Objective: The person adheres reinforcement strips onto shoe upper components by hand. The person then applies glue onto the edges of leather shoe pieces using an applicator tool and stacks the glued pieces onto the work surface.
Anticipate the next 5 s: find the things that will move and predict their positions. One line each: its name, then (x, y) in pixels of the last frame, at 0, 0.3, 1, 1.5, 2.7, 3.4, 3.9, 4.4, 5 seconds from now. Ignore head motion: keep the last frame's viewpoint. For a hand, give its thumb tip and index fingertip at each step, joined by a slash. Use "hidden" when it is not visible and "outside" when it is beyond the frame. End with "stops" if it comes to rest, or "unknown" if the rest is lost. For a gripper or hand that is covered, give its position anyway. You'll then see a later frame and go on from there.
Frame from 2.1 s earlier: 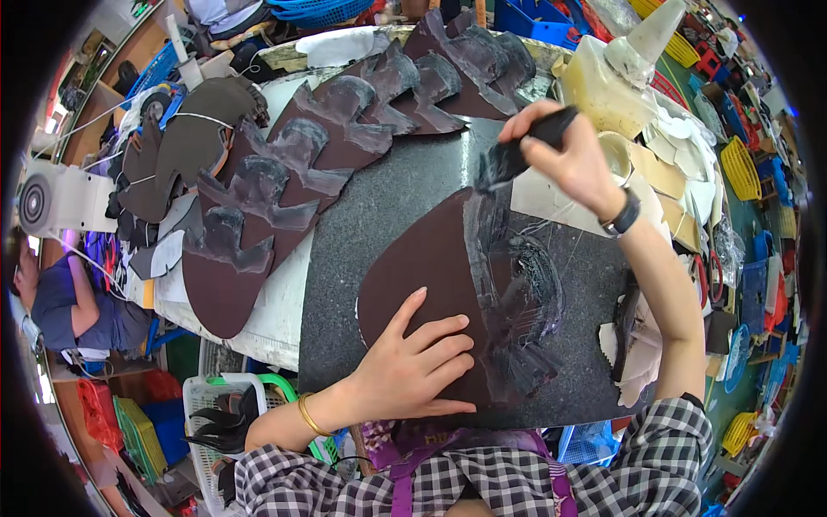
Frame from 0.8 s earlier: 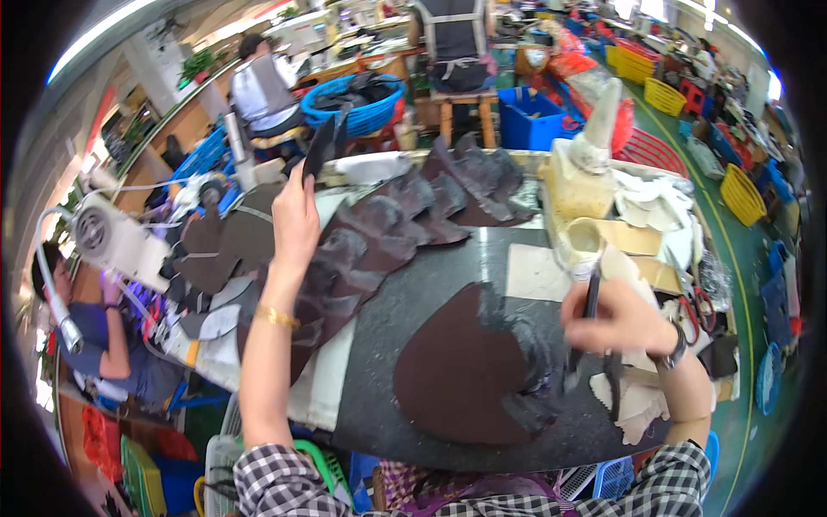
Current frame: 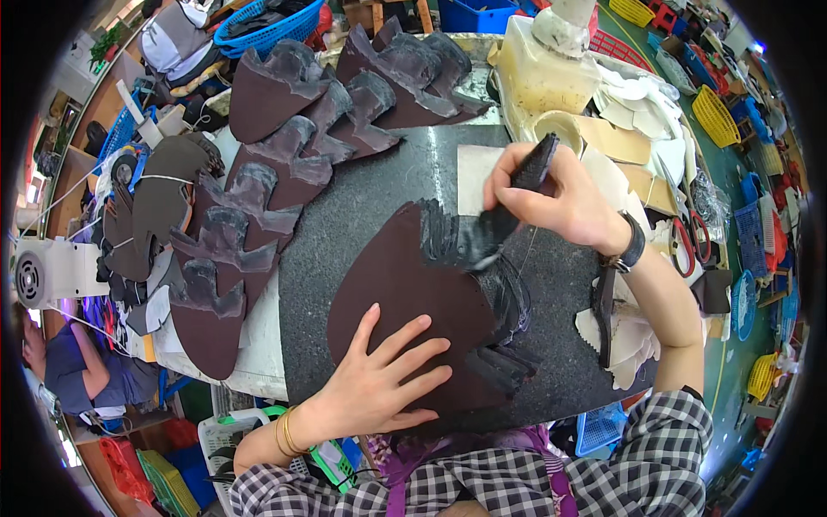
black glue brush: (514, 200) (577, 310) (509, 346) (492, 293) (502, 370) (583, 105) (515, 197) (562, 342) (558, 281)
dark brown leather shoe upper: (416, 304) (416, 304) (416, 304) (416, 304) (409, 277) (232, 127) stops
left hand: (430, 418)/(443, 374) (434, 411)/(440, 368) (429, 396)/(436, 359) (435, 410)/(439, 370) (363, 306)/(370, 288) (296, 184)/(297, 126) (428, 410)/(451, 372) (429, 406)/(447, 370) (435, 400)/(440, 368)
right hand: (500, 209)/(500, 213) (578, 310)/(586, 295) (503, 367)/(517, 347) (489, 293)/(483, 283) (507, 404)/(467, 341) (564, 104)/(587, 108) (495, 193)/(501, 200) (564, 341)/(574, 325) (545, 315)/(552, 297)

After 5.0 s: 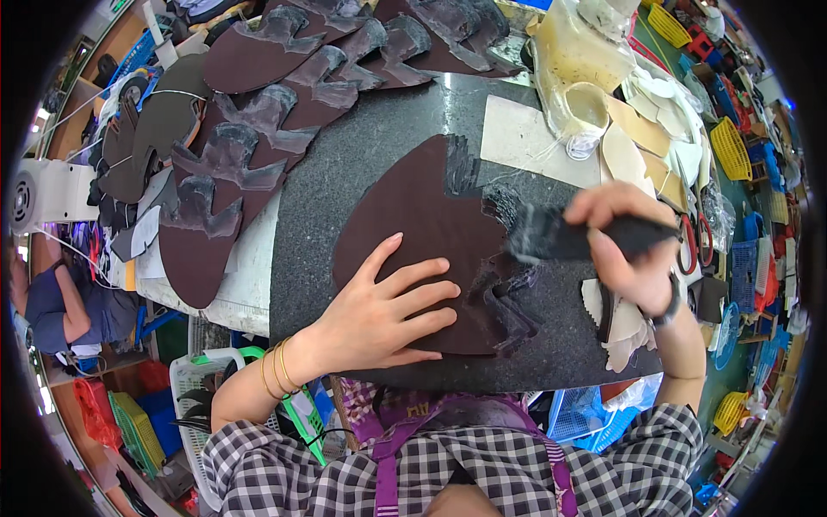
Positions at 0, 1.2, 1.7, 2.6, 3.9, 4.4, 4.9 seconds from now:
black glue brush: (588, 238) (621, 291) (564, 278) (537, 164) (538, 354) (501, 205) (479, 153)
dark brown leather shoe upper: (416, 243) (407, 247) (241, 37) (249, 57) stops
left hand: (433, 353)/(446, 318) (426, 314)/(441, 286) (200, 75)/(209, 42) (430, 369)/(462, 326) (442, 363)/(448, 321) (445, 373)/(451, 333) (445, 373)/(452, 332)
right hand: (570, 270)/(579, 253) (598, 314)/(565, 292) (550, 299)/(536, 276) (537, 149)/(536, 164) (529, 366)/(553, 346) (494, 210)/(489, 192) (472, 162)/(480, 153)

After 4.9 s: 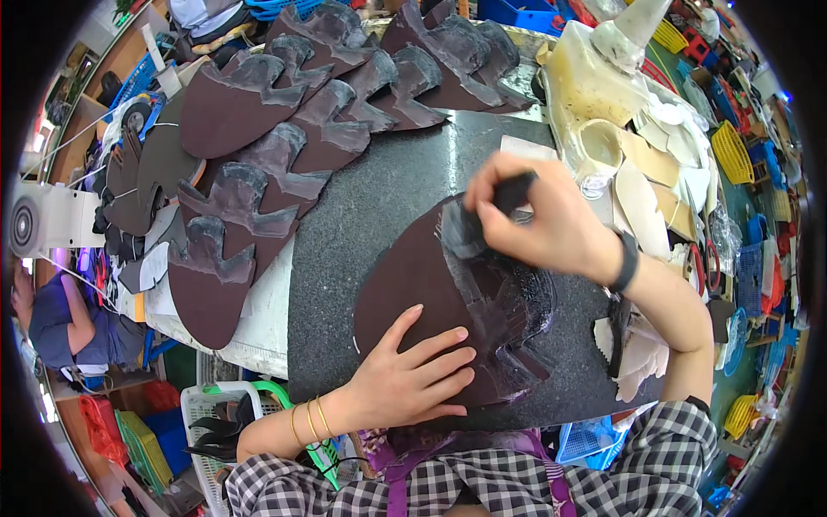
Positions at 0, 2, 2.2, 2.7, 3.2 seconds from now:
black glue brush: (494, 207) (550, 202) (588, 279) (581, 360) (549, 350)
right hand: (487, 216)/(494, 206) (547, 195)/(546, 204) (586, 269)/(587, 273) (564, 369)/(588, 347) (550, 345)/(556, 331)

